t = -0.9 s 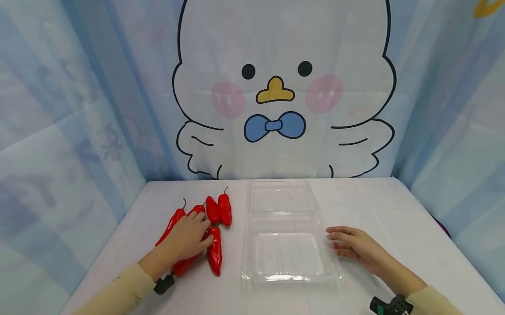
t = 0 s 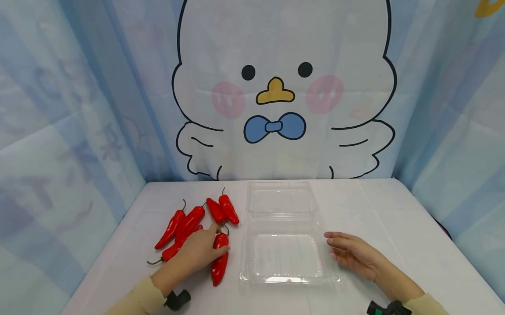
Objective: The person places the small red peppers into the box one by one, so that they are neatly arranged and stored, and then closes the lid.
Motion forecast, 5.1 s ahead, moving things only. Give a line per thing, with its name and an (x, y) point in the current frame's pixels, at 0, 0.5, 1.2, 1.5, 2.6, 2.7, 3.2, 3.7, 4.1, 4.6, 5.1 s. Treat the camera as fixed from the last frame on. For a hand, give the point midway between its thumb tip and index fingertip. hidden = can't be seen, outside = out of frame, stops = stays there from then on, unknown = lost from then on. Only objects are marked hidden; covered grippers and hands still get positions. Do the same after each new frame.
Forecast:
small red pepper: (220, 258) (215, 259) (216, 246) (220, 244) (245, 244) (248, 244) (260, 246) (273, 248) (280, 250) (280, 256) (283, 263)
left hand: (225, 241) (226, 244) (230, 244) (231, 243) (256, 245) (258, 245) (271, 246) (284, 247) (290, 249) (290, 256) (287, 262)

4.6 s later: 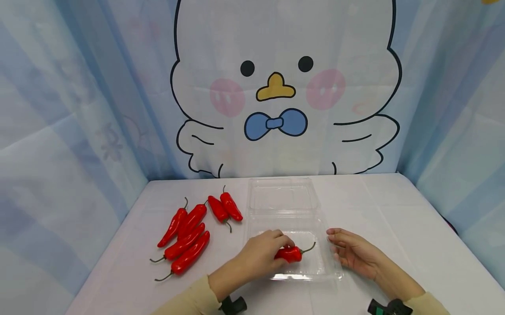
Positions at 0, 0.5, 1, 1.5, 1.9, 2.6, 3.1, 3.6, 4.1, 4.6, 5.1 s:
small red pepper: (282, 255) (284, 261) (283, 266) stops
small red pepper: (192, 253) (192, 253) (192, 253) (192, 253) (192, 253) (192, 253) (192, 253) (192, 253) (193, 253) (203, 256) (216, 261)
left hand: (291, 254) (288, 260) (284, 262) (280, 261) (272, 257) (249, 255) (226, 255) (203, 255) (188, 260) (201, 263) (218, 268)

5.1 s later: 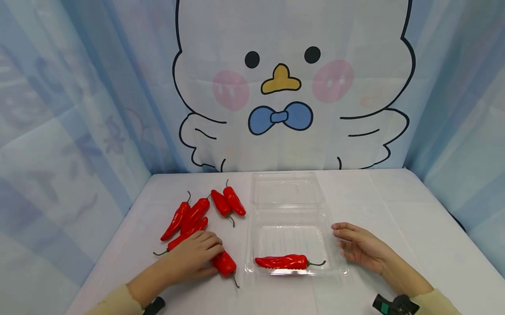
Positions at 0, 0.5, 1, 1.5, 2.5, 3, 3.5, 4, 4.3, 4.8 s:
small red pepper: (219, 256) (223, 269) (223, 268) (223, 264) (239, 246) (247, 238) (256, 231) (269, 230) (275, 230) (279, 231)
left hand: (221, 264) (226, 273) (227, 272) (228, 267) (243, 248) (250, 242) (255, 236) (267, 232) (273, 232) (278, 233)

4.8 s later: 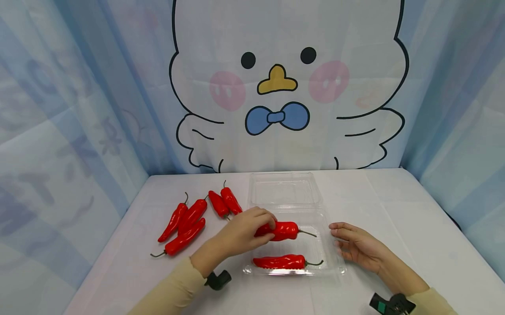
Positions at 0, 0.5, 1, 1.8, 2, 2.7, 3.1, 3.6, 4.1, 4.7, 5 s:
small red pepper: (277, 230) (280, 233) (281, 236) (281, 246) stops
left hand: (275, 232) (280, 234) (280, 237) (281, 246) (280, 246) (280, 245) (277, 240) (273, 236) (266, 231) (247, 226) (229, 219)

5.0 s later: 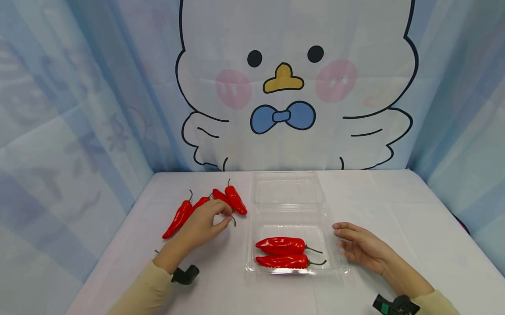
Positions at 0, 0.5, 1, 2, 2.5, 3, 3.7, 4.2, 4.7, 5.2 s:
left hand: (233, 218) (211, 216) (194, 211) (184, 214) (183, 214) (182, 214) (183, 213) (184, 213) (187, 213) (190, 213)

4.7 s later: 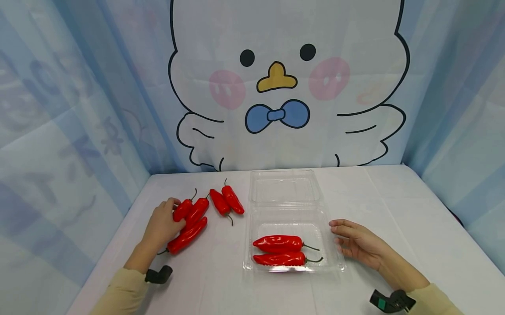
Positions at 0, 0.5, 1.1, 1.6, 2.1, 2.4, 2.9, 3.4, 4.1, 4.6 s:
small red pepper: (178, 214) (180, 214) (186, 215) (194, 217) (202, 218) (211, 218) (222, 218) (233, 218) (254, 218) (266, 220)
left hand: (184, 214) (187, 214) (192, 215) (200, 216) (209, 216) (216, 217) unknown

